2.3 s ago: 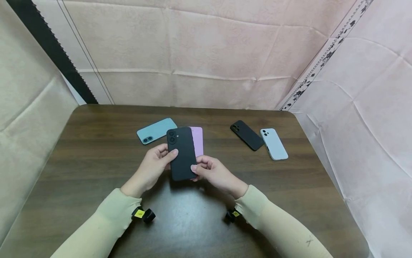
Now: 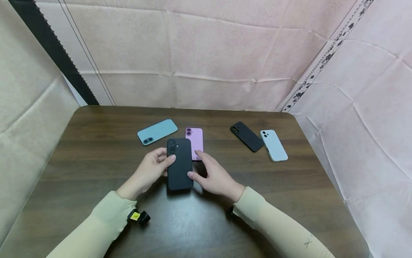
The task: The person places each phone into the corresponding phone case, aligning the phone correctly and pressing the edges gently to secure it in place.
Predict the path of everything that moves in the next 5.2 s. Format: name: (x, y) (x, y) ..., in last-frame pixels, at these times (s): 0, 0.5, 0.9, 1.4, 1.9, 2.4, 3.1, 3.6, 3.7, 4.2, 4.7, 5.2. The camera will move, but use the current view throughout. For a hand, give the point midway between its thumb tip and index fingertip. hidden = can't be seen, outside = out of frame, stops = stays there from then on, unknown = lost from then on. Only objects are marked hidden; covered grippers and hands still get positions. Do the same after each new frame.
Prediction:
black phone in black case: (180, 164) (171, 169) (159, 170) (154, 173) (154, 174) stops
left hand: (174, 155) (164, 161) (150, 165) (146, 167) (144, 170) (145, 170) (181, 143) (195, 146) (195, 146) (194, 148) (195, 150) (194, 147)
right hand: (190, 161) (203, 161) (220, 154) (224, 152) (227, 153) unknown

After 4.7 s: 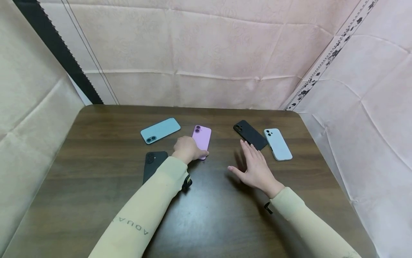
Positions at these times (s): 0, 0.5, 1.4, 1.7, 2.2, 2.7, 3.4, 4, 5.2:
purple phone: (201, 142) (203, 142) (193, 148) (193, 153) (197, 159) (199, 160) (197, 165) (195, 163) (187, 150)
left hand: (197, 149) (196, 145) (187, 157) (187, 164) (192, 170) (194, 171) (192, 155) (189, 156) (181, 139)

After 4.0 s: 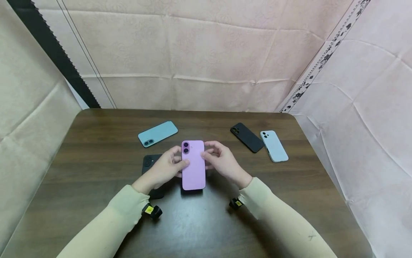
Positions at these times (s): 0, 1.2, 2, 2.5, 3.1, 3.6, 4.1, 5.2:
purple phone: (193, 165) (185, 152) (185, 155) (183, 158) (183, 161) (183, 162) (185, 164) (181, 165)
left hand: (187, 158) (179, 141) (179, 145) (177, 148) (177, 151) (177, 152) (180, 154) (174, 153)
right hand: (201, 150) (196, 159) (206, 157) (250, 136) (273, 143) (272, 147) (272, 146) (273, 143)

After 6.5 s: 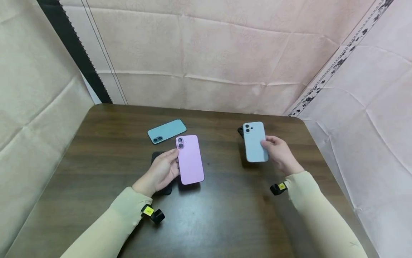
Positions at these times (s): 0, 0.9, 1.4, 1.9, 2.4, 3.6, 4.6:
light blue phone case: (256, 142) (211, 151) (206, 153) (203, 154) (201, 156) (197, 158) (192, 153)
left hand: (180, 148) (183, 148) (184, 148) (185, 147) (185, 147) (190, 149) (184, 145)
right hand: (260, 140) (216, 148) (210, 150) (207, 153) (205, 154) (203, 156) (201, 162)

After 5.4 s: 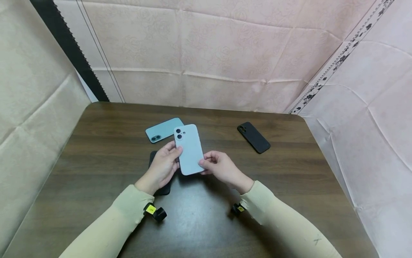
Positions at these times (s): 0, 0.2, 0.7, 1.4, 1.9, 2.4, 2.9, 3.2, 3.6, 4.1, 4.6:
light blue phone case: (189, 149) (188, 148) (189, 148) (194, 153) (197, 158) (201, 162) (202, 165) (202, 166) (203, 167) (201, 165) (200, 162)
left hand: (180, 142) (178, 142) (179, 142) (185, 145) (190, 150) (194, 154) (197, 156) unknown
right hand: (198, 163) (197, 166) (197, 168) (201, 160) (205, 154) (210, 147) (211, 146) (210, 146) (210, 146) (208, 146) (207, 151)

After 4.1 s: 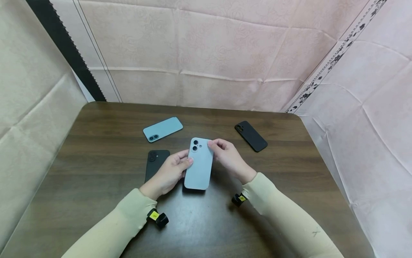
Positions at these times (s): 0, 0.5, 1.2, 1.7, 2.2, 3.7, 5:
left hand: (192, 155) (191, 152) (189, 152) (190, 147) (187, 143) (186, 144) (190, 147)
right hand: (206, 145) (205, 150) (204, 150) (204, 151) (202, 155) stops

